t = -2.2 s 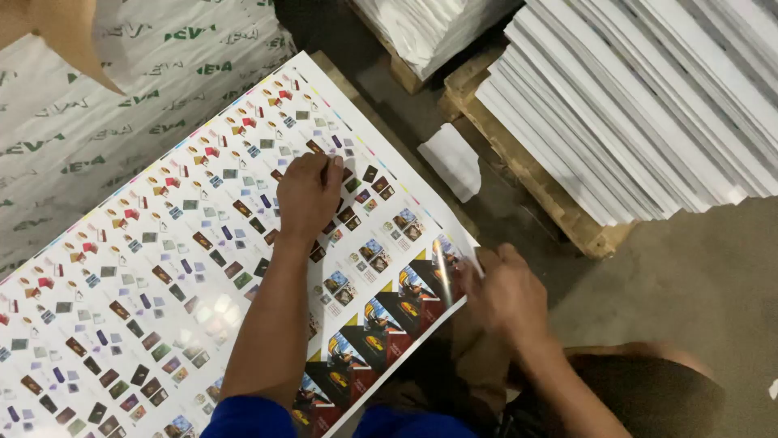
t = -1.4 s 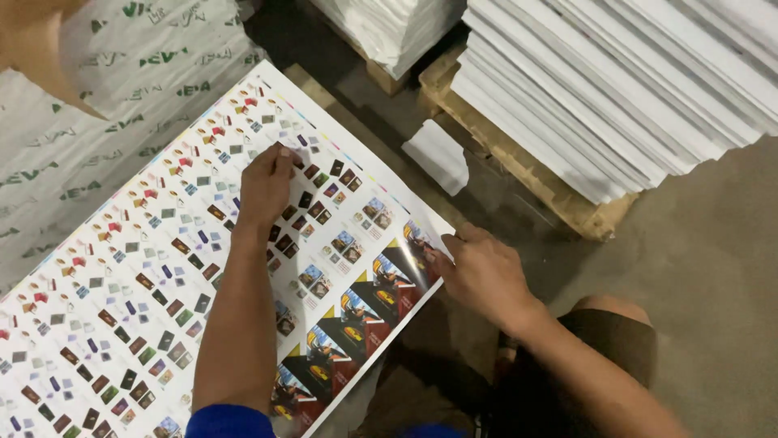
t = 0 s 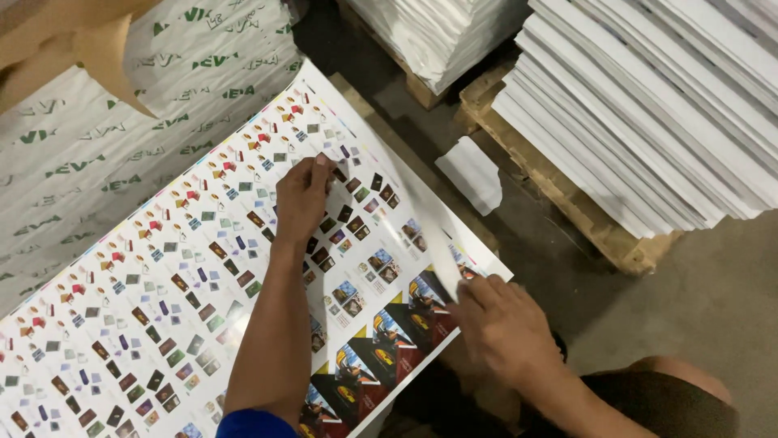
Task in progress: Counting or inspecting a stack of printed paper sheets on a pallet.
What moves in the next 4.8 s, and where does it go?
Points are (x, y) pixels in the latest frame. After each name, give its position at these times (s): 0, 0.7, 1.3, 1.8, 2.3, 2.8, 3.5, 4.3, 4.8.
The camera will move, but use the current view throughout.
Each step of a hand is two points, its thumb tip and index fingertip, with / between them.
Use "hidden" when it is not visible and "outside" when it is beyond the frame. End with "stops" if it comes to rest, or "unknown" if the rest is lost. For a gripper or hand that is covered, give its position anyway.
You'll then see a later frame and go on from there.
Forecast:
bunch of glossy printed sheets: (237, 280) (232, 284) (224, 295) (225, 290) (241, 290) (224, 284) (220, 293) (224, 290) (217, 297)
left hand: (322, 158)/(335, 170) (326, 148)/(334, 158) (312, 142)/(342, 156) (298, 142)/(339, 159) (315, 144)/(341, 180) (277, 145)/(329, 167) (277, 154)/(330, 158) (303, 154)/(309, 150) (334, 168)/(327, 159)
right hand: (460, 320)/(454, 306) (474, 299)/(492, 289) (456, 317)/(452, 297) (472, 290)/(480, 271) (467, 305)/(467, 297) (464, 301)/(466, 292) (453, 317)/(453, 296) (475, 330)/(455, 304) (477, 332)/(452, 294)

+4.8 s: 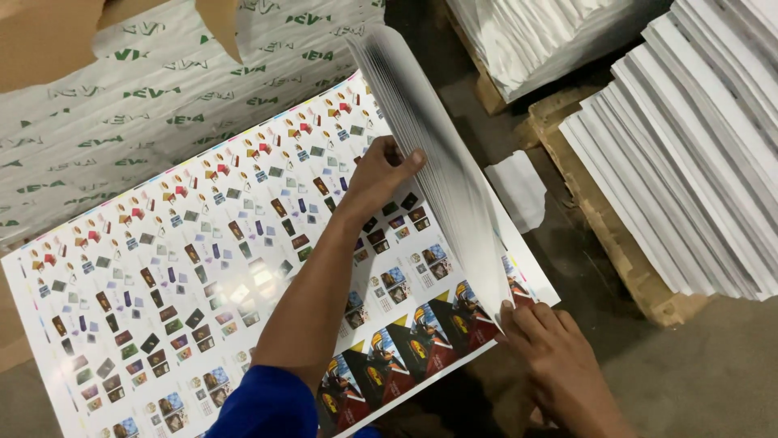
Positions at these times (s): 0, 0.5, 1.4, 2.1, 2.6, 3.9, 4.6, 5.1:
left hand: (420, 158)/(402, 146) (426, 157)/(400, 148) (405, 170)/(361, 103) (424, 148)/(391, 131) (423, 150)/(389, 130) (414, 145)/(393, 138) (425, 153)/(394, 139) (401, 162)/(364, 109)
right hand: (516, 354)/(500, 310) (508, 344)/(502, 307) (494, 311)/(532, 304) (503, 350)/(494, 326) (510, 353)/(495, 322) (501, 350)/(494, 313) (508, 350)/(496, 315) (499, 309)/(530, 319)

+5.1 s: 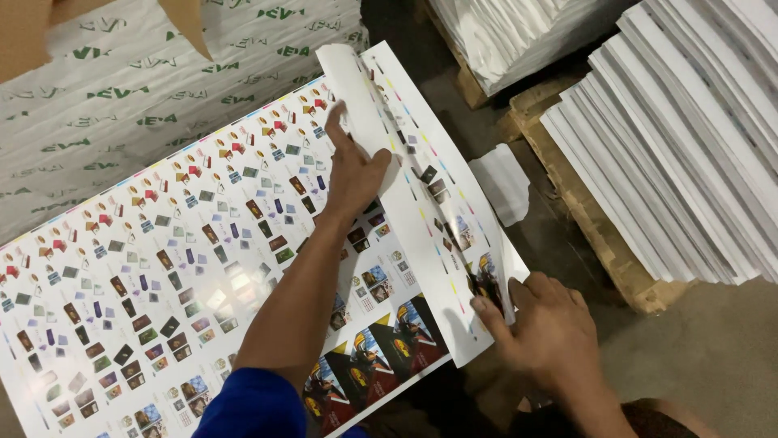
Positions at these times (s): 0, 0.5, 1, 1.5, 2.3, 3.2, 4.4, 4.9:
left hand: (378, 156)/(338, 103) (383, 132)/(369, 136) (398, 141)/(367, 135) (382, 153)/(356, 123) (398, 140)/(369, 134) stops
right hand: (481, 302)/(512, 310) (491, 350)/(475, 330) (485, 346)/(476, 327) (470, 317)/(508, 296) (489, 350)/(476, 330) (488, 346)/(479, 321) (488, 348)/(476, 332) (483, 342)/(476, 325)

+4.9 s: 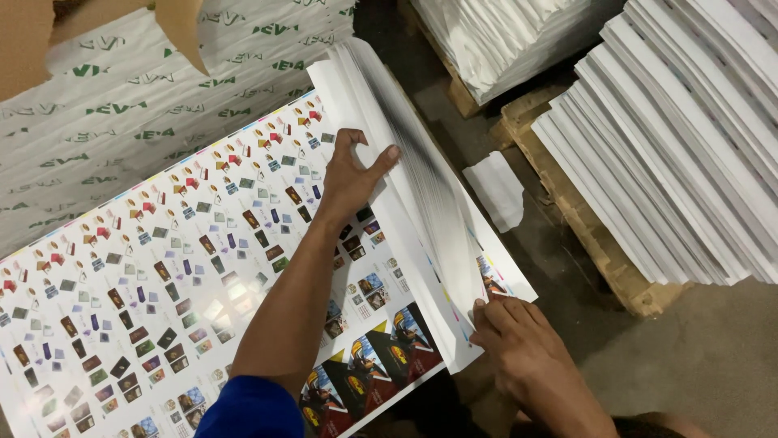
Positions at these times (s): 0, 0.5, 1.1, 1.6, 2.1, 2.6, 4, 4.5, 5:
left hand: (396, 151)/(366, 142) (373, 163)/(330, 106) (394, 153)/(369, 154) (395, 153)/(370, 153) (378, 164)/(349, 127) (387, 147)/(369, 161) (376, 138)/(374, 159) (394, 154)/(370, 162) (392, 157)/(369, 160)
right hand: (478, 348)/(471, 331) (484, 306)/(507, 306) (488, 360)/(468, 340) (479, 351)/(473, 337) (484, 306)/(515, 317) (492, 354)/(474, 338) (485, 353)/(471, 336) (478, 351)/(471, 339) (478, 342)/(474, 323)

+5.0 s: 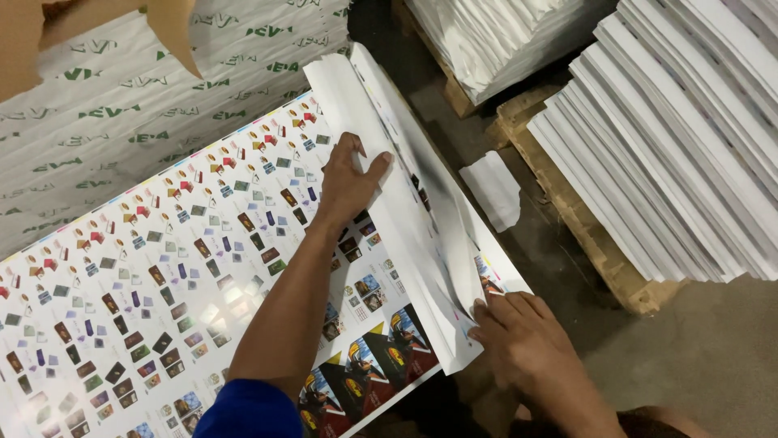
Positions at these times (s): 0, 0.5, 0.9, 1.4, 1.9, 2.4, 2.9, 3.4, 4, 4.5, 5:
left hand: (387, 155)/(364, 158) (367, 136)/(368, 153) (390, 150)/(364, 155) (391, 152)/(367, 153) (370, 164)/(352, 110) (383, 146)/(363, 153) (383, 149)/(363, 149) (375, 168)/(338, 107) (391, 153)/(361, 161) (385, 150)/(361, 159) (379, 159)/(360, 157)
right hand: (475, 341)/(471, 321) (471, 347)/(465, 333) (477, 352)/(466, 337) (476, 346)/(470, 327) (469, 332)/(470, 310) (478, 354)/(465, 339) (476, 352)/(468, 333) (485, 308)/(494, 292) (470, 357)/(462, 341) (476, 356)/(464, 328) (481, 336)/(479, 309)

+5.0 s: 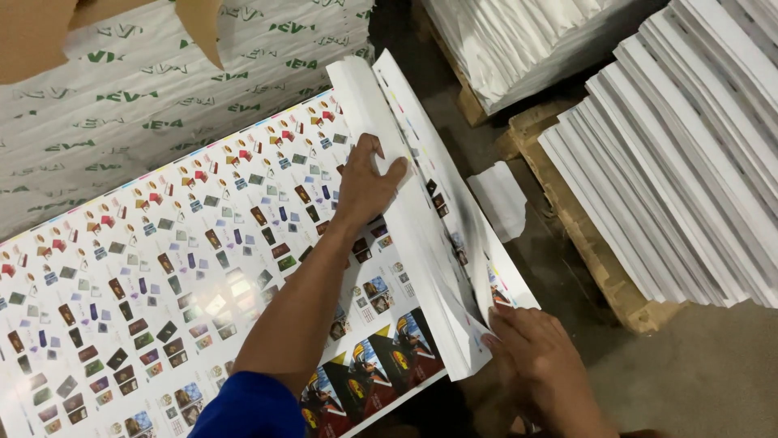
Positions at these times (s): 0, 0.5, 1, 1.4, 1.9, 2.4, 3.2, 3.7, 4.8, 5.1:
left hand: (401, 162)/(381, 159) (384, 140)/(389, 159) (407, 157)/(381, 164) (406, 157)/(378, 161) (397, 163)/(383, 154) (383, 162)/(399, 146) (411, 158)/(383, 156) (394, 166)/(379, 155) (407, 155)/(380, 157) (408, 157)/(380, 157)
right hand: (489, 346)/(489, 318) (490, 361)/(478, 341) (491, 371)/(477, 347) (490, 362)/(478, 345) (481, 363)/(475, 347) (480, 346)/(476, 327) (481, 362)/(474, 346) (473, 357)/(470, 342) (482, 362)/(471, 348) (494, 367)/(477, 348)

